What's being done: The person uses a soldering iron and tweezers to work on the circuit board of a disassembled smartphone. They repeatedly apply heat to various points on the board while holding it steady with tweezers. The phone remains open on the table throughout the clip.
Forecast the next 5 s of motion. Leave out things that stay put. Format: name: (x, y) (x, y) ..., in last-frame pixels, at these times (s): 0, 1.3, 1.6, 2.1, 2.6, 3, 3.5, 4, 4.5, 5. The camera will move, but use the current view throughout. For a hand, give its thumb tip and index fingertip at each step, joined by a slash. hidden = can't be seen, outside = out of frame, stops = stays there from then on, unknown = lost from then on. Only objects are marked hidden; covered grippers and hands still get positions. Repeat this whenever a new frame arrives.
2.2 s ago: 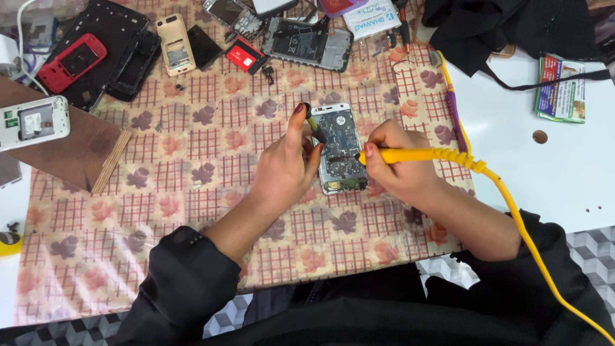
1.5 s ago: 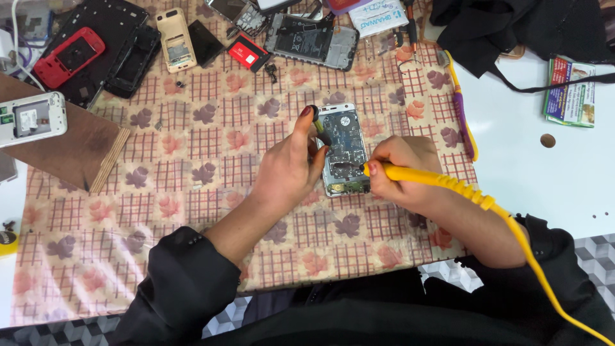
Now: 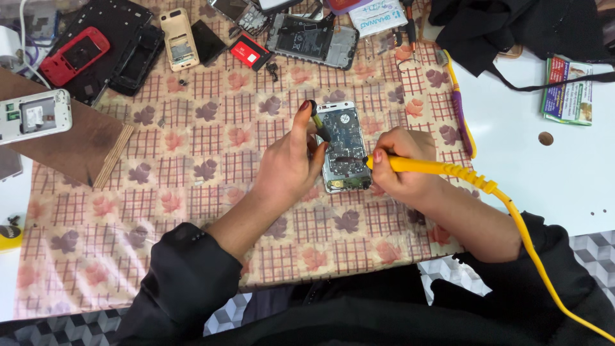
yellow soldering iron: (411, 165) (412, 163) (414, 162) (413, 162) (416, 165) (414, 166) (417, 166) (411, 173) (422, 152) (417, 171)
right hand: (374, 149)/(381, 153) (373, 150)/(383, 152) (375, 148)/(384, 154) (376, 145)/(386, 153) (375, 151)/(388, 153) (375, 150)/(386, 153) (376, 151)/(387, 155) (370, 156)/(384, 158) (383, 139)/(392, 146) (376, 156)/(386, 158)

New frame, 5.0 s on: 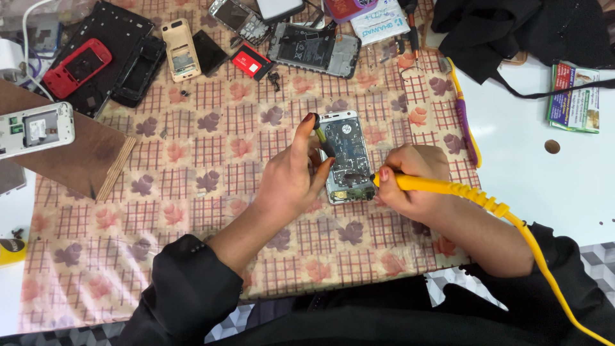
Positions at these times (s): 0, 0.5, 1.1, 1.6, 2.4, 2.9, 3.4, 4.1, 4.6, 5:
yellow soldering iron: (421, 185) (416, 172) (455, 117) (429, 131) (411, 144) (407, 152) stops
black and green precision screwdriver: (322, 137) (317, 136) (302, 131) (288, 126) (298, 134) (299, 132) (301, 133) (309, 134) stops
left hand: (329, 162)/(308, 118) (327, 164)/(299, 115) (318, 158)/(279, 112) (305, 149)/(261, 109) (310, 154)/(276, 118) (311, 153)/(278, 118) (312, 150)/(278, 119) (318, 151)/(294, 122) stops
right hand: (380, 169)/(389, 171) (375, 162)/(389, 164) (411, 113)/(420, 110) (392, 135)/(391, 123) (375, 145)/(378, 134) (370, 150)/(377, 139) (370, 150)/(378, 143) (373, 146)/(380, 140) stops

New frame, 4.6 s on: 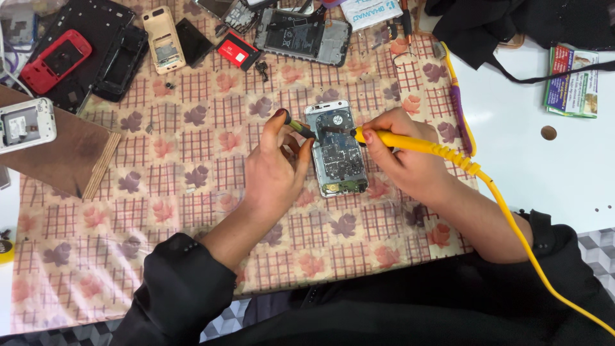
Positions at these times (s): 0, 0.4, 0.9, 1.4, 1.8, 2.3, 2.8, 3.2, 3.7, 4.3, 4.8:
yellow soldering iron: (402, 141) (398, 144) (398, 143) (433, 130) (429, 139) (421, 141) (411, 150) (410, 148) (416, 141) (416, 144) (423, 136)
right hand: (366, 136)/(373, 132) (362, 137)/(371, 133) (361, 133)/(373, 132) (395, 118)/(403, 122) (391, 126)/(405, 133) (383, 129)/(397, 136) (374, 136)/(388, 139) (375, 136)/(389, 138) (379, 130)/(392, 135) (380, 130)/(393, 134) (386, 124)/(398, 130)

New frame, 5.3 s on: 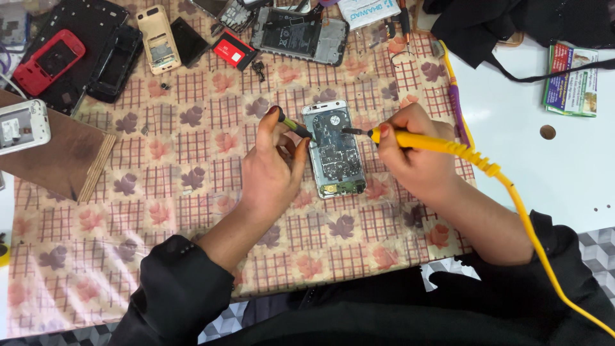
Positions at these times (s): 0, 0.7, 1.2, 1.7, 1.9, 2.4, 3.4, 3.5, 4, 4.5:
black and green precision screwdriver: (292, 126) (295, 127) (294, 127) (293, 128) (294, 128) (314, 104) (308, 110) stops
left hand: (303, 143)/(275, 111) (305, 146)/(278, 115) (304, 145)/(276, 114) (304, 147)/(276, 115) (305, 146)/(277, 115) (326, 129)/(292, 85) (321, 131)/(286, 90) stops

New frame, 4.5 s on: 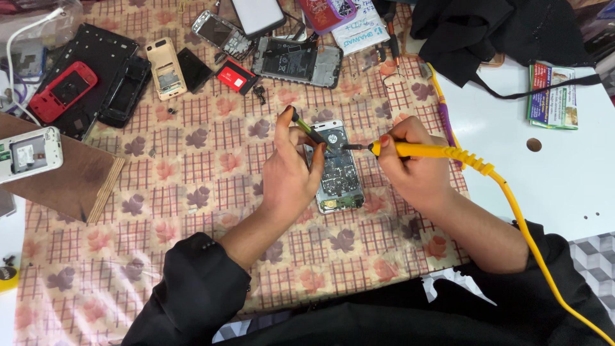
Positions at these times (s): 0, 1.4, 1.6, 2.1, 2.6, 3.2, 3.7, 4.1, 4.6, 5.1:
yellow soldering iron: (417, 150) (427, 134) (427, 136) (419, 146) (408, 161) (418, 148) (411, 155) (410, 159) (414, 153) (425, 141)
right hand: (384, 139)/(392, 142) (396, 124)/(400, 135) (393, 126)/(398, 135) (385, 134)/(393, 140) (376, 145)/(389, 149) (387, 135)/(394, 139) (381, 142)/(390, 145) (379, 145)/(389, 148) (381, 140)/(390, 143) (392, 131)/(398, 139)

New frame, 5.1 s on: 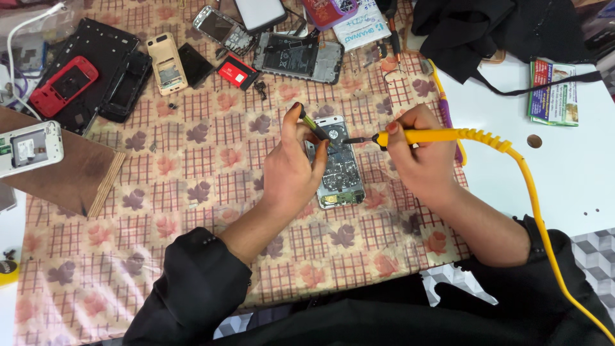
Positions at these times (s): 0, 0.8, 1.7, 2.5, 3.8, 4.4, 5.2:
yellow soldering iron: (426, 136) (420, 144) (417, 150) (420, 150) (415, 155) (415, 161) (412, 155)
black and green precision screwdriver: (311, 125) (310, 123) (302, 117) stops
left hand: (323, 144)/(294, 109) (322, 144)/(293, 107) (318, 139)/(282, 98) stops
right hand: (393, 125)/(399, 134) (388, 132)/(395, 137) (382, 136)/(395, 142) (385, 136)/(395, 140) (379, 140)/(391, 145) (377, 145)/(391, 151) (378, 141)/(391, 147)

